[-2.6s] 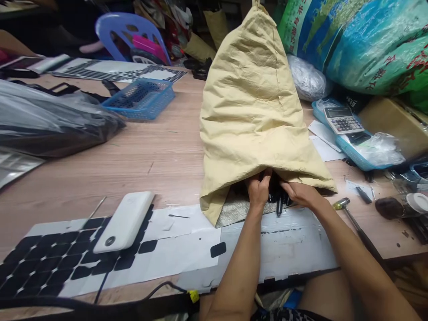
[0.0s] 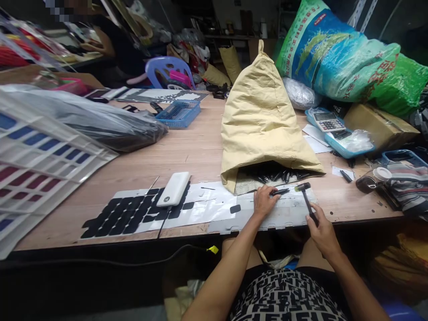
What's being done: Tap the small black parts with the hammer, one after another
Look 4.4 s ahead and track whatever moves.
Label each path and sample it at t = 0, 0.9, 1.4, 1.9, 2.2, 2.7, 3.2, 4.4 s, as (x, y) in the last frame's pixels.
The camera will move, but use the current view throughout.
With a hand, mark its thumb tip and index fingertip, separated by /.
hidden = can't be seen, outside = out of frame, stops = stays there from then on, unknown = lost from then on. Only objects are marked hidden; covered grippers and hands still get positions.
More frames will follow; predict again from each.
small hammer with black handle: (310, 210) (311, 201) (296, 208) (332, 195) (330, 196) (331, 196) stops
small black part: (280, 192) (280, 191) (278, 192) (279, 191) (290, 223) hidden hidden hidden
left hand: (279, 195)/(278, 191) (278, 195)/(277, 192) (278, 195)/(278, 192) (278, 194)/(277, 192) (285, 225)/(287, 219) (282, 250)/(283, 245) (257, 183)/(261, 178) (278, 198)/(278, 194)
right hand: (305, 215)/(305, 202) (310, 206)/(308, 193) (298, 212)/(293, 198) (331, 196)/(331, 192) stops

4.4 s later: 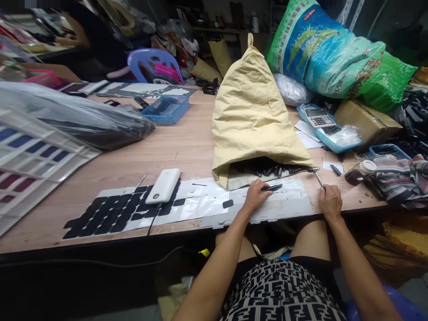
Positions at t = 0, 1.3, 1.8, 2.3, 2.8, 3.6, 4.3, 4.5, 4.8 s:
small hammer with black handle: (324, 188) (288, 201) (313, 188) (314, 189) (314, 189) (314, 189) (283, 196) stops
small black part: (273, 188) (271, 188) (274, 186) (276, 233) hidden hidden hidden hidden hidden
left hand: (270, 191)/(271, 188) (270, 190)/(270, 187) (273, 189)/(271, 186) (274, 234)/(276, 229) (262, 179)/(261, 184) (269, 190)/(268, 186) stops
right hand: (322, 188)/(321, 186) (290, 202)/(285, 193) (315, 189)/(314, 185) (311, 189)/(314, 187) (312, 190)/(314, 186) (313, 190)/(314, 187) (284, 197)/(278, 187) (283, 198)/(277, 189) (286, 198)/(281, 189)

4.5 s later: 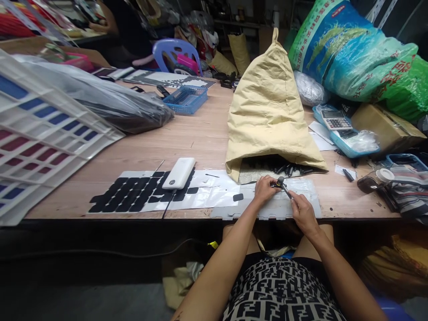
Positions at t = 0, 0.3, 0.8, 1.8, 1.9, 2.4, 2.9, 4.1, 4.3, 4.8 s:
small hammer with black handle: (293, 200) (296, 199) (328, 193) (327, 192) (328, 193) (329, 193) (293, 199) (329, 195) stops
small black part: hidden hidden hidden hidden hidden (279, 184) (277, 184) (283, 194) (283, 232) hidden
left hand: (279, 189)/(279, 185) (279, 188)/(279, 185) (279, 190)/(279, 187) (282, 171)/(280, 169) (281, 171)/(280, 171) (278, 188)/(278, 183) (277, 187)/(278, 184) (279, 196)/(280, 195) (278, 230)/(280, 227) (279, 191)/(277, 187)
right hand: (294, 199)/(288, 190) (297, 200)/(292, 190) (328, 194)/(327, 189) (329, 195)/(328, 189) (328, 195)/(328, 188) (329, 194)/(327, 189) (293, 200)/(289, 193) (329, 195)/(329, 191) stops

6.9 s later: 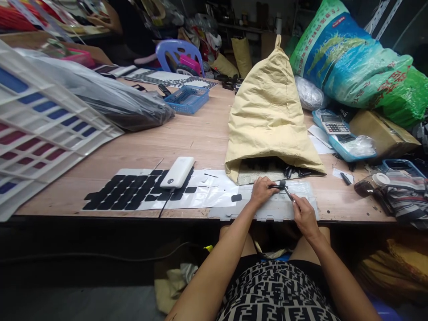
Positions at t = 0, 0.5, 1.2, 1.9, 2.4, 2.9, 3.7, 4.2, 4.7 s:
small hammer with black handle: (295, 203) (329, 196) (329, 198) (328, 197) (329, 198) (294, 203) (299, 199) (332, 198) (331, 199)
left hand: (278, 189)/(278, 186) (278, 190)/(278, 187) (274, 235)/(278, 230) (270, 168)/(265, 170) (275, 190)/(274, 187) (275, 190)/(275, 187) (275, 189)/(275, 187) (275, 193)/(274, 191) (272, 238)/(275, 231)
right hand: (295, 202)/(290, 193) (328, 197)/(327, 191) (328, 198)/(328, 192) (329, 198)/(329, 192) (329, 197)/(329, 192) (294, 202)/(290, 194) (301, 200)/(297, 192) (331, 199)/(332, 195) (331, 200)/(332, 195)

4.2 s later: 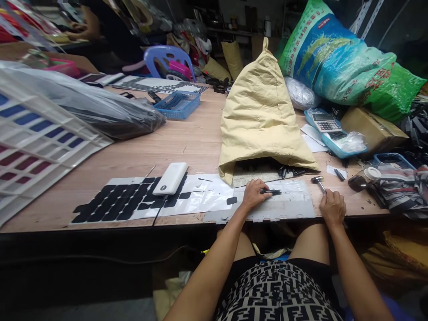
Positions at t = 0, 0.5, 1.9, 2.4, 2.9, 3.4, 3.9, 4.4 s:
small hammer with black handle: (326, 194) (326, 195) (326, 195) (295, 198) (288, 198) (306, 191) (315, 193) (316, 194)
left hand: (270, 193)/(269, 191) (269, 238)/(272, 230) (273, 189)/(272, 186) (272, 189)/(272, 186) (273, 188)/(273, 185) (272, 188)/(272, 186) (273, 190)/(273, 187) (268, 238)/(273, 234)
right hand: (326, 196)/(326, 191) (326, 196)/(326, 192) (326, 196)/(326, 191) (296, 198)/(292, 192) (287, 199)/(282, 190) (307, 193)/(304, 186) (317, 195)/(315, 189) (316, 195)/(315, 189)

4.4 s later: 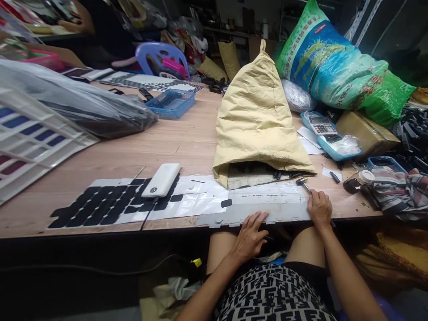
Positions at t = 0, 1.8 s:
left hand: (263, 241)/(269, 237) (394, 98)/(397, 50)

